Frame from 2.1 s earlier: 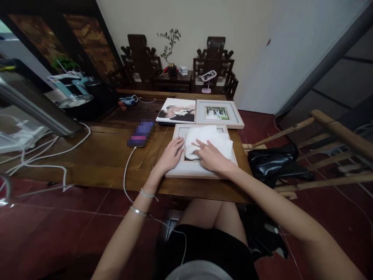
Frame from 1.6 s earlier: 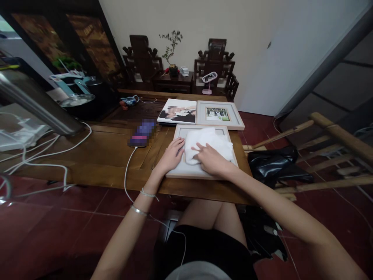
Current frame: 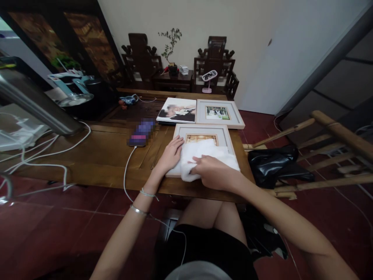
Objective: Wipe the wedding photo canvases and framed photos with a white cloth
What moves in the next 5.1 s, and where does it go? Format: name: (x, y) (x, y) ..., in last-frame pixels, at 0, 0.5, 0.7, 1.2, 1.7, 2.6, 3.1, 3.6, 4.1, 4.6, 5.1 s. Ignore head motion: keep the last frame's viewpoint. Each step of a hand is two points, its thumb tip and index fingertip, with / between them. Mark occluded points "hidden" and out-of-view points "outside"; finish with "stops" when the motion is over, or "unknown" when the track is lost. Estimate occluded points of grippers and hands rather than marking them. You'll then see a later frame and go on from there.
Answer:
white cloth: (207, 157) (237, 159) (228, 159) (238, 159) (235, 135) (233, 138) (208, 133) (231, 133) (208, 133) (215, 124) (235, 128)
right hand: (203, 173)/(197, 176) (232, 174)/(225, 180) (222, 174)/(217, 179) (227, 176)/(221, 178) (228, 147)/(220, 145) (227, 149)/(218, 145) (201, 145)/(196, 145) (221, 141)/(218, 143) (198, 143)/(195, 145) (209, 133)/(204, 133) (226, 135)/(222, 136)

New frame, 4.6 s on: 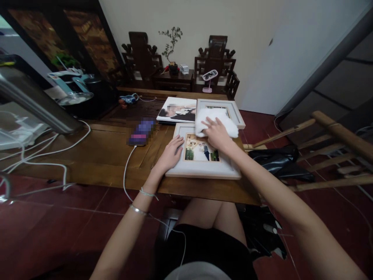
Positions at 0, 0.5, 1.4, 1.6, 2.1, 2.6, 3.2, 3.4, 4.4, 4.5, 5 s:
white cloth: (215, 124) (235, 127) (235, 124) (235, 128) (237, 154) (235, 148) (219, 145) (207, 126) (217, 164) (204, 162) (240, 164)
left hand: (183, 147)/(187, 141) (183, 147)/(187, 141) (183, 147)/(186, 142) (183, 147)/(186, 141) (183, 148)/(187, 142) (183, 147)/(187, 142) (183, 145)/(186, 138) (182, 143)/(182, 131) (180, 141)/(184, 138) (177, 139)/(184, 138) (186, 148)/(186, 141)
right hand: (209, 133)/(204, 133) (226, 135)/(222, 136) (225, 131)/(221, 131) (228, 136)/(223, 137) (233, 165)/(224, 166) (231, 162)/(221, 163) (210, 155)/(202, 150) (200, 138)/(193, 133) (205, 184)/(200, 185) (194, 183)/(189, 182) (228, 181)/(221, 182)

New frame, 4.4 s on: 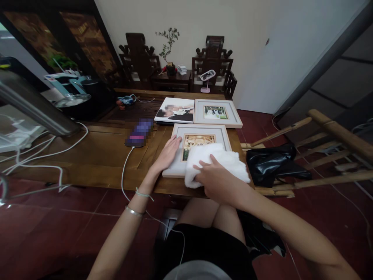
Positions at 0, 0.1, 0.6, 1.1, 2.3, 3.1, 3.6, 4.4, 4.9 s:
white cloth: (214, 163) (202, 161) (237, 163) (208, 159) (192, 124) (236, 150) (221, 127) (217, 148) (214, 137)
left hand: (177, 141)/(182, 138) (175, 139)/(182, 138) (184, 148)/(184, 140) (179, 148)/(184, 141) (182, 148)/(189, 145) (181, 148)/(184, 141) stops
right hand: (203, 183)/(198, 184) (192, 183)/(187, 182) (226, 179)/(219, 180) (204, 176)/(196, 177) (187, 134)/(182, 133) (239, 165)/(226, 165) (220, 139)/(211, 136) (214, 161)/(201, 158) (211, 149)/(201, 149)

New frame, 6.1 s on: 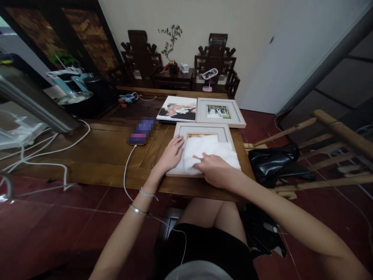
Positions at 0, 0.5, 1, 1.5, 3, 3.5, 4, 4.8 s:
white cloth: (210, 154) (203, 137) (200, 158) (235, 159) (244, 163) (227, 129) (208, 123) (242, 161)
left hand: (183, 147)/(187, 140) (180, 140)/(182, 132) (176, 138)/(183, 134) (185, 146)/(188, 140) (185, 148)/(188, 143) (188, 149)/(189, 142) (185, 147)/(189, 142) (184, 148)/(188, 142)
right hand: (204, 168)/(196, 169) (190, 151)/(185, 148) (189, 177)/(186, 179) (229, 175)/(220, 178) (248, 182)/(229, 178) (224, 141)/(212, 136) (202, 133)/(197, 133) (243, 174)/(233, 178)

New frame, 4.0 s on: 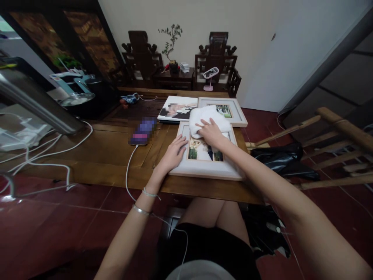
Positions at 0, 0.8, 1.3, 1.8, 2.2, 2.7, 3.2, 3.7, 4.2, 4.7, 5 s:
white cloth: (209, 123) (243, 161) (229, 126) (230, 168) (225, 128) (229, 167) (222, 133) (227, 160) (222, 132) (206, 153) (238, 158)
left hand: (185, 147)/(190, 142) (185, 148)/(189, 142) (185, 148)/(189, 142) (185, 148)/(189, 141) (185, 148)/(189, 142) (185, 148)/(189, 142) (186, 148)/(188, 140) (187, 148)/(188, 140) (187, 148)/(189, 140) (183, 141)/(184, 134) (188, 148)/(188, 140)
right hand: (203, 132)/(198, 133) (245, 173)/(234, 178) (223, 136)/(216, 134) (231, 183)/(218, 184) (219, 140)/(211, 136) (227, 186)/(216, 186) (220, 144)/(208, 140) (224, 175)/(214, 175) (219, 146)/(207, 140) (207, 167)/(192, 168) (237, 173)/(221, 173)

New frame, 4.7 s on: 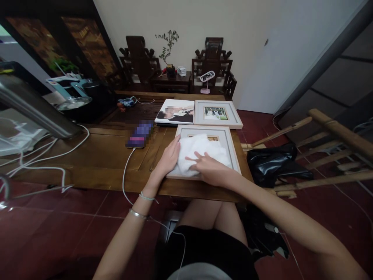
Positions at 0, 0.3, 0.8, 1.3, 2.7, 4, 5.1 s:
white cloth: (203, 155) (233, 159) (227, 139) (205, 165) (230, 165) (206, 126) (210, 128)
left hand: (180, 143)/(182, 136) (186, 150)/(185, 142) (184, 150)/(185, 141) (181, 145)/(184, 140) (183, 146)/(185, 141) (182, 150)/(187, 143) (183, 150)/(186, 143)
right hand: (204, 169)/(189, 170) (233, 173)/(218, 174) (222, 151)/(213, 149) (199, 184)/(189, 181) (227, 181)/(218, 184) (198, 135)/(194, 134) (209, 138)/(200, 138)

